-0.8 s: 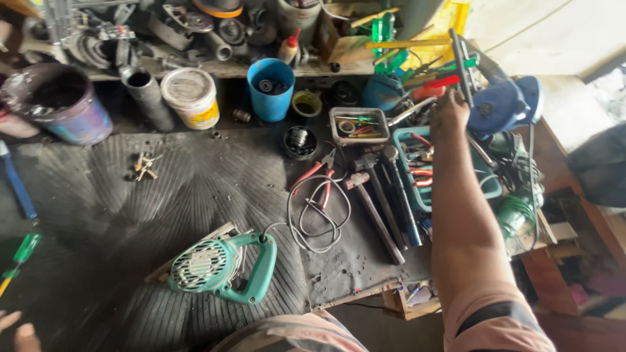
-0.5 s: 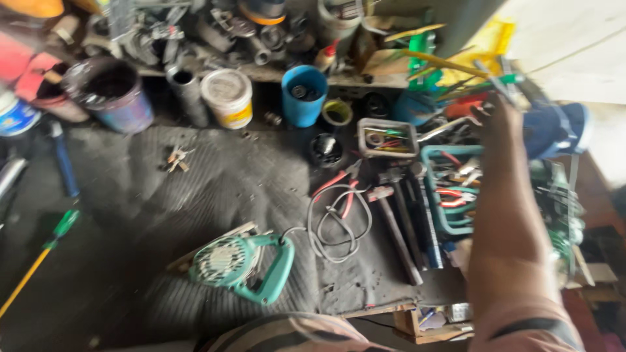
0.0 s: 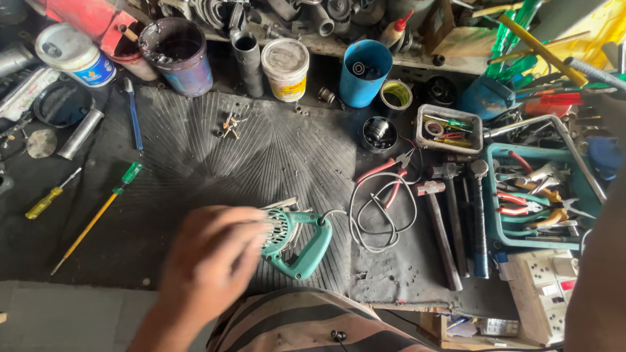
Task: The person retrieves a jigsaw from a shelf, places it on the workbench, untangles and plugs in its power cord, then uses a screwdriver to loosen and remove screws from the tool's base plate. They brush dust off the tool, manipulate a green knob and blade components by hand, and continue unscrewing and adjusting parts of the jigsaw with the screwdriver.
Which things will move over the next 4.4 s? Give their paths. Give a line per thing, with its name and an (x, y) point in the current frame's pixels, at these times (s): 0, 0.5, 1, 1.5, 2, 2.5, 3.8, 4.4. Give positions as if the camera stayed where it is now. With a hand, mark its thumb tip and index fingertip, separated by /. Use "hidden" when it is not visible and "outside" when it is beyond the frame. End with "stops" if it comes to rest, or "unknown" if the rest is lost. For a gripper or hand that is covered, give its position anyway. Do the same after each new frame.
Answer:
red-handled screwdriver: (560, 99) (482, 126) (337, 178) (341, 186) (337, 176) (323, 186) (333, 203) (333, 189)
left hand: (254, 239)/(257, 227) (313, 217)/(315, 196) (312, 213)/(306, 216) (325, 219)/(314, 217) (323, 214)/(323, 202) (318, 214)/(325, 205) (316, 223)/(318, 213) (315, 217)/(322, 200)

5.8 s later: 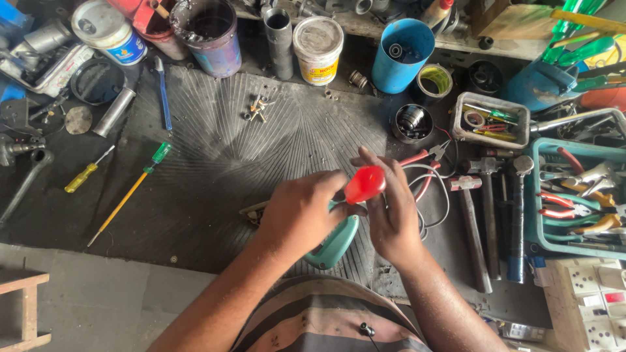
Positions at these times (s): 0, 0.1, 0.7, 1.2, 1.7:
red-handled screwdriver: (364, 186) (352, 182) (375, 198) (301, 174) (351, 181)
left hand: (353, 208)/(348, 187) (357, 210)/(354, 187) (353, 209)/(349, 193) (343, 205)/(343, 198) (356, 225)/(350, 206)
right hand: (364, 189)/(359, 165) (366, 195)/(360, 167) (349, 217)/(356, 203) (350, 215)/(348, 194) (288, 131)/(288, 126)

